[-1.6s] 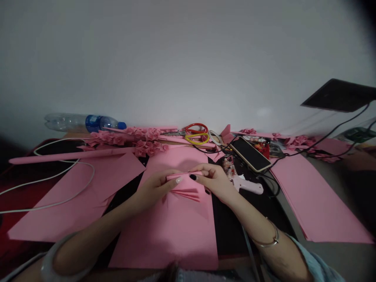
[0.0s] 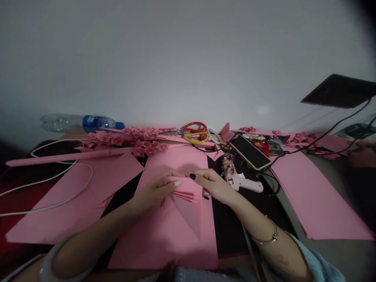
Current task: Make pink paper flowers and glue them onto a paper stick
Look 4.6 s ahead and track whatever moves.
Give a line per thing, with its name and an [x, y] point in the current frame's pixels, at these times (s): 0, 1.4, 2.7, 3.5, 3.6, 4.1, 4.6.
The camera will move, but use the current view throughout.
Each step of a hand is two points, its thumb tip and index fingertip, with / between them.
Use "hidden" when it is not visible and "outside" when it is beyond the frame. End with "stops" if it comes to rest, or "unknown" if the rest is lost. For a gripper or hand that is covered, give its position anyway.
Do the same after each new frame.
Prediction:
folded pink paper: [187, 196] [183, 199] [185, 195] [180, 179] [181, 182] [188, 164] [183, 167]
left hand: [180, 181]/[185, 183] [182, 182]/[180, 189] [179, 183]/[176, 193] [170, 170]/[169, 176] [172, 173]/[171, 178] [170, 166]/[170, 169] [176, 176]/[165, 172]
right hand: [189, 176]/[202, 185] [190, 182]/[201, 191] [189, 182]/[186, 188] [201, 176]/[192, 166] [196, 181]/[186, 171] [194, 170]/[203, 165] [192, 173]/[192, 162]

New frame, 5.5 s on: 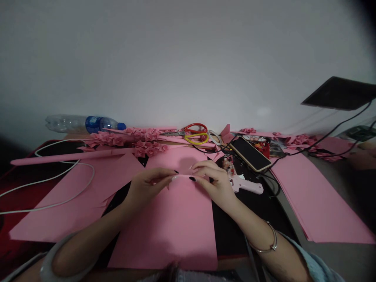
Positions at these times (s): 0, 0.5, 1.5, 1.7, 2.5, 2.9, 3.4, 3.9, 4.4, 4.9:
folded pink paper: [184, 177] [198, 182] [185, 211] [184, 207] [185, 177] [183, 170] [186, 178] [188, 172] [188, 184] [188, 185]
left hand: [173, 176]/[174, 176] [167, 164]/[176, 169] [181, 189]/[177, 198] [177, 185]/[182, 187] [169, 182]/[179, 181] [164, 176]/[174, 174] [172, 181]/[180, 183] [162, 168]/[170, 158] [170, 177]/[181, 169] [176, 188]/[188, 173]
right hand: [194, 176]/[192, 179] [203, 165]/[203, 170] [185, 189]/[189, 194] [189, 186]/[186, 188] [200, 178]/[190, 179] [200, 174]/[194, 166] [197, 181]/[189, 183] [206, 167]/[201, 167] [199, 171]/[196, 169] [197, 172]/[194, 169]

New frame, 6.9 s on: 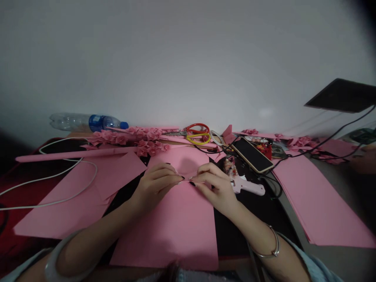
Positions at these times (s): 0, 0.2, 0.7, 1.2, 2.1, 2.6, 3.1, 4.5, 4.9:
folded pink paper: [187, 179] [186, 180] [189, 171] [188, 177] [186, 171] [185, 165] [185, 170] [188, 178] [188, 184]
left hand: [179, 181]/[185, 182] [179, 183]/[186, 184] [170, 172]/[176, 173] [179, 182]/[188, 183] [174, 174]/[180, 165] [175, 172]/[177, 158] [177, 174]/[177, 170] [178, 178]/[182, 177] [179, 186]/[188, 187]
right hand: [195, 181]/[190, 182] [192, 185]/[186, 185] [210, 168]/[200, 169] [195, 181]/[188, 183] [202, 178]/[192, 176] [200, 175]/[196, 174] [199, 176]/[197, 170] [198, 178]/[192, 177] [197, 185]/[189, 187]

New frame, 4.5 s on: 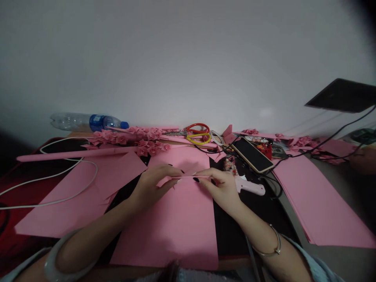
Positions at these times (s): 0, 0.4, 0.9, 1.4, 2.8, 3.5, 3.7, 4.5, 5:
folded pink paper: [188, 178] [189, 183] [188, 175] [187, 179] [186, 183] [189, 165] [189, 165] [188, 181] [188, 175]
left hand: [179, 177]/[182, 177] [179, 185]/[188, 187] [168, 173]/[176, 175] [174, 180]/[183, 180] [176, 175]/[183, 177] [177, 175]/[178, 162] [178, 176]/[180, 163] [180, 181]/[186, 183] [168, 166]/[173, 160]
right hand: [198, 178]/[192, 177] [197, 185]/[189, 187] [207, 175]/[200, 176] [197, 181]/[191, 182] [199, 182]/[190, 175] [203, 172]/[197, 163] [198, 178]/[194, 162] [195, 182]/[188, 183] [208, 169]/[202, 171]

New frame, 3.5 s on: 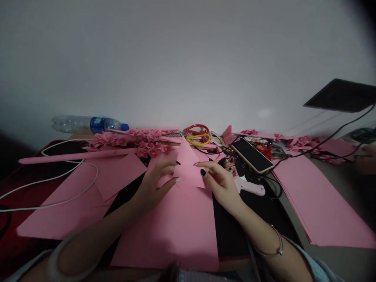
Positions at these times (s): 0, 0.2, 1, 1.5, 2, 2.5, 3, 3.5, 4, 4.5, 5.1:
folded pink paper: [189, 166] [188, 166] [188, 182] [188, 176] [187, 183] [189, 170] [187, 174] [190, 177] [188, 179] [187, 182] [185, 177]
left hand: [176, 177]/[177, 163] [177, 177]/[180, 165] [180, 182]/[186, 184] [168, 167]/[172, 162] [179, 183]/[187, 184] [168, 174]/[176, 173] [176, 180]/[185, 167] [181, 183]/[180, 183] [177, 176]/[174, 187] [178, 180]/[180, 184] [177, 174]/[180, 182]
right hand: [203, 173]/[196, 164] [197, 179]/[193, 163] [194, 183]/[187, 184] [207, 170]/[201, 172] [195, 185]/[188, 185] [207, 168]/[201, 167] [193, 181]/[193, 165] [199, 179]/[200, 175] [200, 175]/[200, 164] [198, 175]/[193, 164] [196, 187]/[184, 174]

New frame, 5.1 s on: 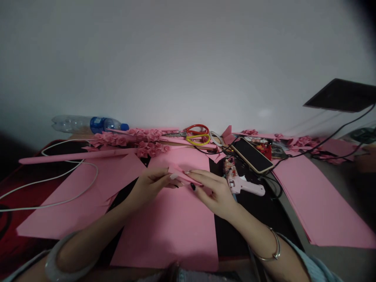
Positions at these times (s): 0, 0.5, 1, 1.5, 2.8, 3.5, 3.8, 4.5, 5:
folded pink paper: [184, 177] [185, 175] [185, 176] [185, 177] [184, 193] [190, 184] [185, 187] [179, 188] [180, 189]
left hand: [177, 174]/[179, 182] [177, 180]/[182, 179] [176, 183]/[184, 184] [176, 185]/[185, 187] [176, 175]/[183, 172] [179, 179]/[185, 175] [178, 179]/[181, 170] [173, 175]/[173, 180] [174, 175]/[174, 180]
right hand: [195, 187]/[184, 174] [202, 185]/[189, 179] [199, 184]/[189, 185] [197, 187]/[189, 186] [198, 173]/[191, 175] [204, 169]/[207, 150] [196, 178]/[192, 168] [217, 165]/[215, 154] unknown

